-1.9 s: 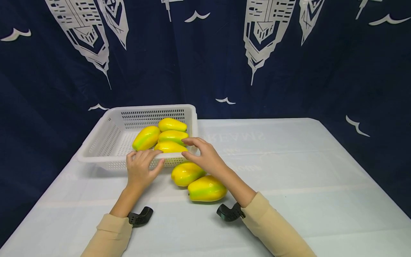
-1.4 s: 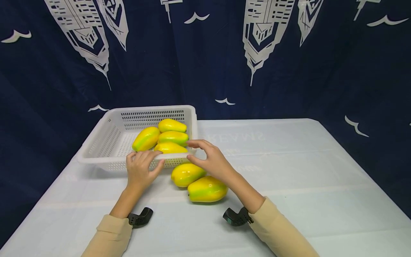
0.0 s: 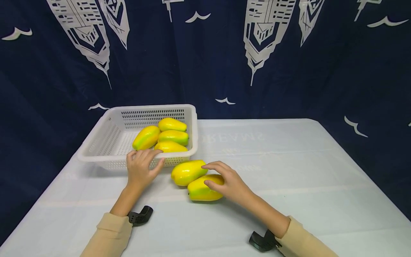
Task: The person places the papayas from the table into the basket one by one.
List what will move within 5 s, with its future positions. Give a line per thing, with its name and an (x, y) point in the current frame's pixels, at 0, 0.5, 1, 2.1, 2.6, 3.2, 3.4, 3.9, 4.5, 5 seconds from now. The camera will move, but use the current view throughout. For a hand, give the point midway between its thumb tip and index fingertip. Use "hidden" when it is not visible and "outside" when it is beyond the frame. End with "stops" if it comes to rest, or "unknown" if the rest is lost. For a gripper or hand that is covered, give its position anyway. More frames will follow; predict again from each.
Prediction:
right hand: (208, 175) (210, 179) (211, 182) (209, 190) (212, 192) stops

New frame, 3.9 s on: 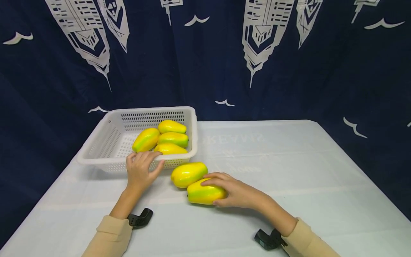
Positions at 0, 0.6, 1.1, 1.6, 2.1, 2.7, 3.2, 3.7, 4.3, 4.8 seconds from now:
yellow-green papaya: (207, 192) (207, 190) (207, 189) (209, 185) (211, 180) (212, 172) (210, 167) (210, 163) stops

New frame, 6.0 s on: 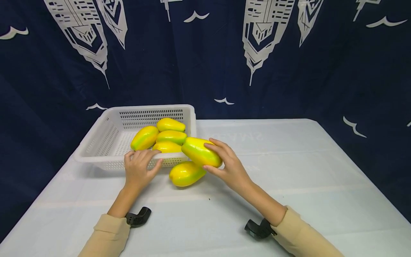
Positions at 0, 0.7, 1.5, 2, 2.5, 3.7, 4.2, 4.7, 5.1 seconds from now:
yellow-green papaya: (202, 153) (192, 144) (186, 138) (182, 133) (175, 134) stops
right hand: (209, 157) (199, 147) (192, 139) (188, 135) (178, 135) (182, 135) (186, 137) (187, 140) (188, 142)

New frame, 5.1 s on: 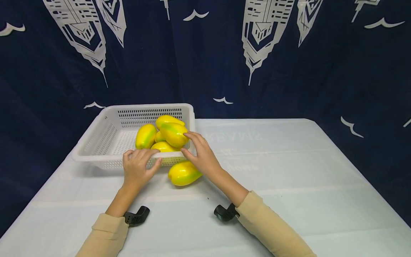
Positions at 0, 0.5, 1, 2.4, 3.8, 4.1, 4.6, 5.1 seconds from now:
right hand: (187, 142) (189, 146) (191, 153) (194, 164) (192, 172) (192, 173) (191, 174) (190, 176)

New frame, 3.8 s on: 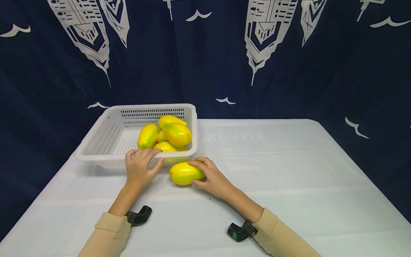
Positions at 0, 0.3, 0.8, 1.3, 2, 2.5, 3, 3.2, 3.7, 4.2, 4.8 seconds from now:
yellow-green papaya: (187, 173) (187, 173) (187, 174) (186, 175) (184, 180) (184, 180) (184, 181) (184, 181) (185, 180) stops
right hand: (194, 172) (194, 173) (193, 175) (192, 176) (190, 180) stops

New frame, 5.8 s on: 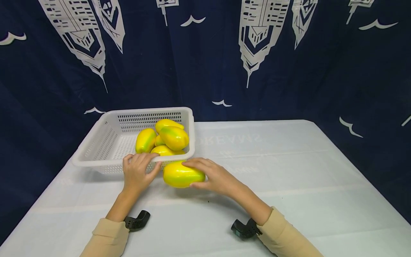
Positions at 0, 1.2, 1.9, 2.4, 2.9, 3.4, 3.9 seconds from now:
yellow-green papaya: (184, 174) (186, 162) (193, 148) (195, 146) (194, 146) (189, 144) (183, 140)
right hand: (192, 175) (195, 164) (204, 152) (207, 150) (206, 150) (200, 148) (195, 144)

